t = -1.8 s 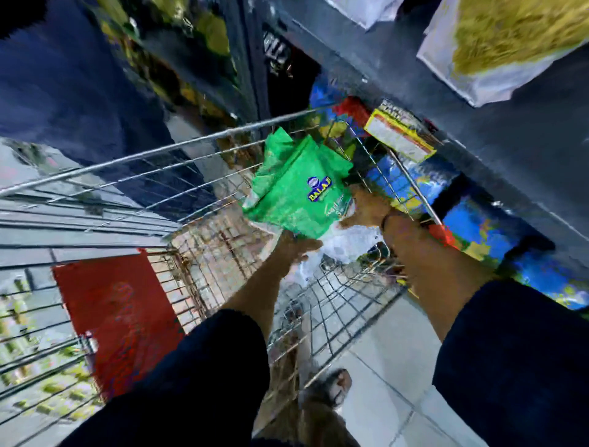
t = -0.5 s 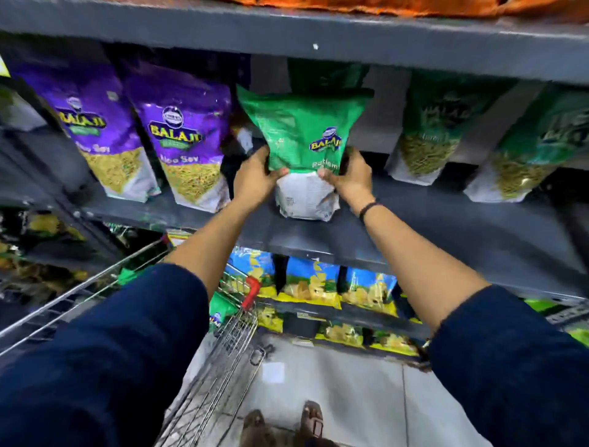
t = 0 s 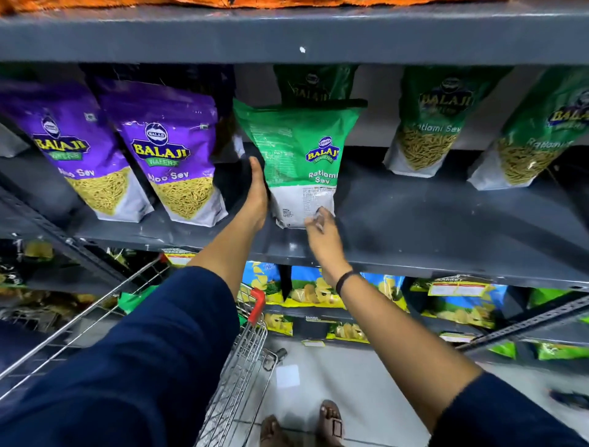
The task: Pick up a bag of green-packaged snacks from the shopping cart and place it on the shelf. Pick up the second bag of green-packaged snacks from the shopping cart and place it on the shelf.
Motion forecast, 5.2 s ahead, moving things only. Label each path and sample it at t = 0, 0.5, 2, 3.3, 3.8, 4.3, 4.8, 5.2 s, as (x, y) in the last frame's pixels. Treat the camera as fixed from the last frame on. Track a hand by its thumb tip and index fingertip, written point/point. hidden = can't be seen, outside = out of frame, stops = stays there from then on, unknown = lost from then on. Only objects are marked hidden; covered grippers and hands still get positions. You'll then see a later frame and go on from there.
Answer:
green Balaji snack bag: (300, 162) (311, 167) hidden (316, 154) stops
green Balaji snack bag: (152, 320) (152, 320) (196, 331) (409, 196) (440, 162) (438, 164) (446, 157) (446, 157)
left hand: (249, 156)/(278, 169) (279, 165)/(291, 174) (190, 375)/(186, 367) (401, 258)/(364, 220) (425, 209)/(396, 190) (391, 171)/(386, 171) (396, 181)/(393, 185) (218, 268)/(224, 281)
right hand: (305, 219)/(310, 214) (336, 188)/(322, 193) (202, 345)/(200, 351) (414, 225)/(423, 213) (447, 184)/(457, 184) (477, 204)/(469, 201) (466, 198)/(472, 198) (299, 240)/(299, 235)

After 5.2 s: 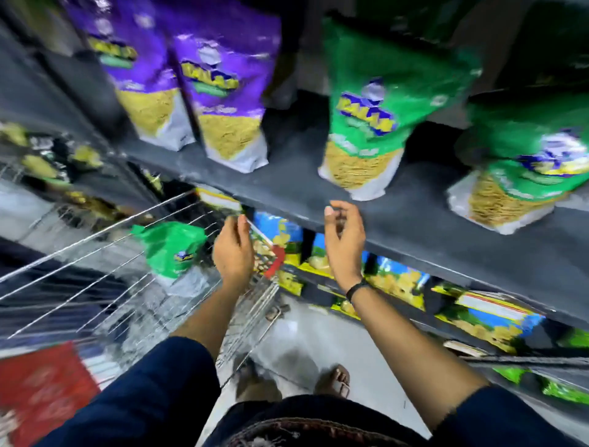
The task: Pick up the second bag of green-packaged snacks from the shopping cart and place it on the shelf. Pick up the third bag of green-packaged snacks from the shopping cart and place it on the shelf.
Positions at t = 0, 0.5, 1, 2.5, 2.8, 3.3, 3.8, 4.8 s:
green Balaji snack bag: (175, 256) (169, 255) (171, 260) outside outside outside outside outside
left hand: (240, 218)/(244, 233) (129, 259)/(125, 258) (137, 250)/(134, 254) outside (576, 168)/(548, 170) outside outside (476, 219)/(468, 223)
right hand: (329, 211)/(331, 205) (174, 244)/(182, 235) (183, 252)/(197, 245) outside outside outside outside outside/(588, 285)

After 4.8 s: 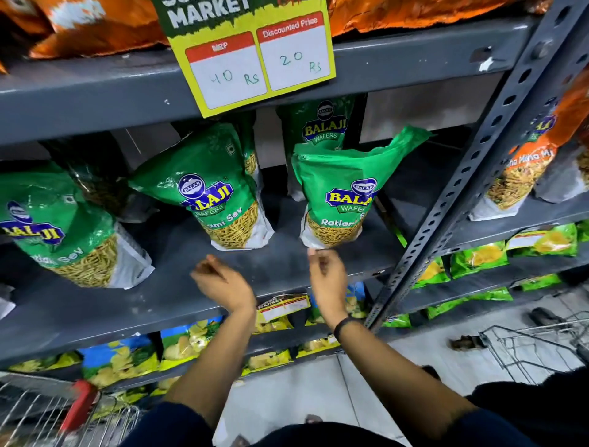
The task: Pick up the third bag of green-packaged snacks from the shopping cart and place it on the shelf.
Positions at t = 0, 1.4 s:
left hand: (208, 256)/(214, 259) (140, 270)/(159, 269)
right hand: (308, 250)/(310, 258) (225, 261)/(241, 255)

